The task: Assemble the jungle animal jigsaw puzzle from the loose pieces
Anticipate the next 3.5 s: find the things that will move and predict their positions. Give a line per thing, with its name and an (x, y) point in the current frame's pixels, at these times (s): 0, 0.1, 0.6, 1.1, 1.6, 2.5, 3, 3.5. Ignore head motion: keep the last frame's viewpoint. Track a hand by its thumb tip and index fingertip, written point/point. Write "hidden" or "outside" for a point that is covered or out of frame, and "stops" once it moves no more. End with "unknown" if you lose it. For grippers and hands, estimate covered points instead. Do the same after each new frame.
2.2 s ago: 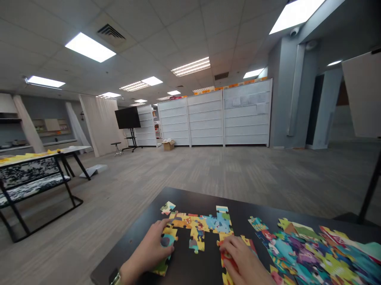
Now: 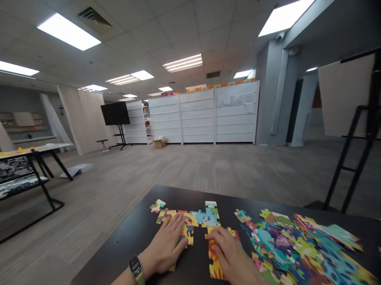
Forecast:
green and yellow puzzle piece: hidden hidden outside outside outside (202, 271) (198, 277) (185, 274)
left hand: (189, 242)/(188, 220) (188, 241)/(187, 220) (186, 243)/(188, 227) (166, 263)/(171, 251) (165, 277)/(170, 277) (177, 272)/(187, 263) outside/(200, 270) (179, 282)/(190, 262)
right hand: (217, 242)/(209, 241) (224, 231)/(213, 225) outside outside outside (228, 259)/(220, 252) (229, 264)/(218, 258) (230, 266)/(219, 260)

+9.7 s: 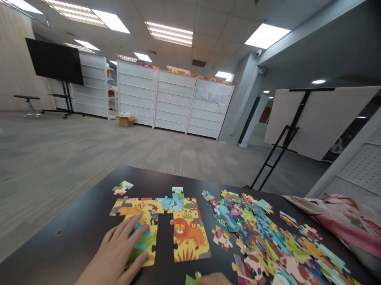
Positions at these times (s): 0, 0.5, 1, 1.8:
left hand: (144, 249)/(150, 227) (183, 230)/(178, 211) (183, 238)/(177, 216) (182, 247)/(177, 224)

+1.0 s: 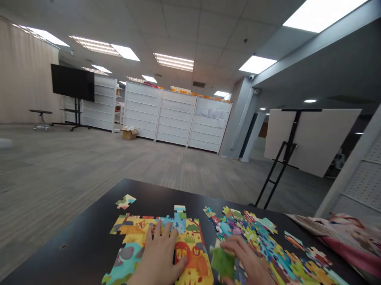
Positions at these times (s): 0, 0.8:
left hand: (183, 255)/(178, 232) (182, 266)/(177, 241)

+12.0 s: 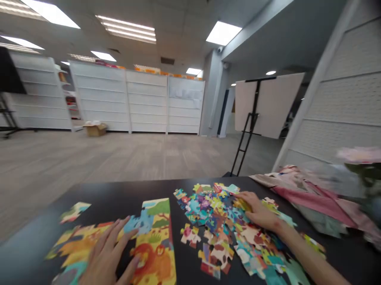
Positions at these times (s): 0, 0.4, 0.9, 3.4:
yellow puzzle piece: (243, 204) (204, 221) outside hidden
left hand: (132, 256)/(135, 236) (97, 280)/(112, 259) (92, 275)/(114, 246) (78, 216)/(77, 209)
right hand: (250, 215)/(234, 199) (197, 219)/(200, 212) (134, 278)/(128, 265) unknown

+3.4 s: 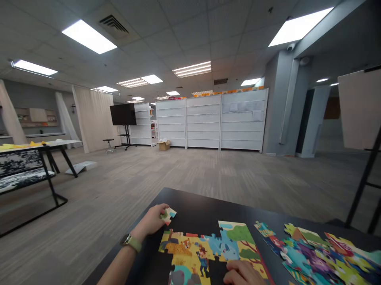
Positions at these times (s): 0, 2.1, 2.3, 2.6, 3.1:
cream, teal and green puzzle piece: (168, 215) hidden (186, 227) stops

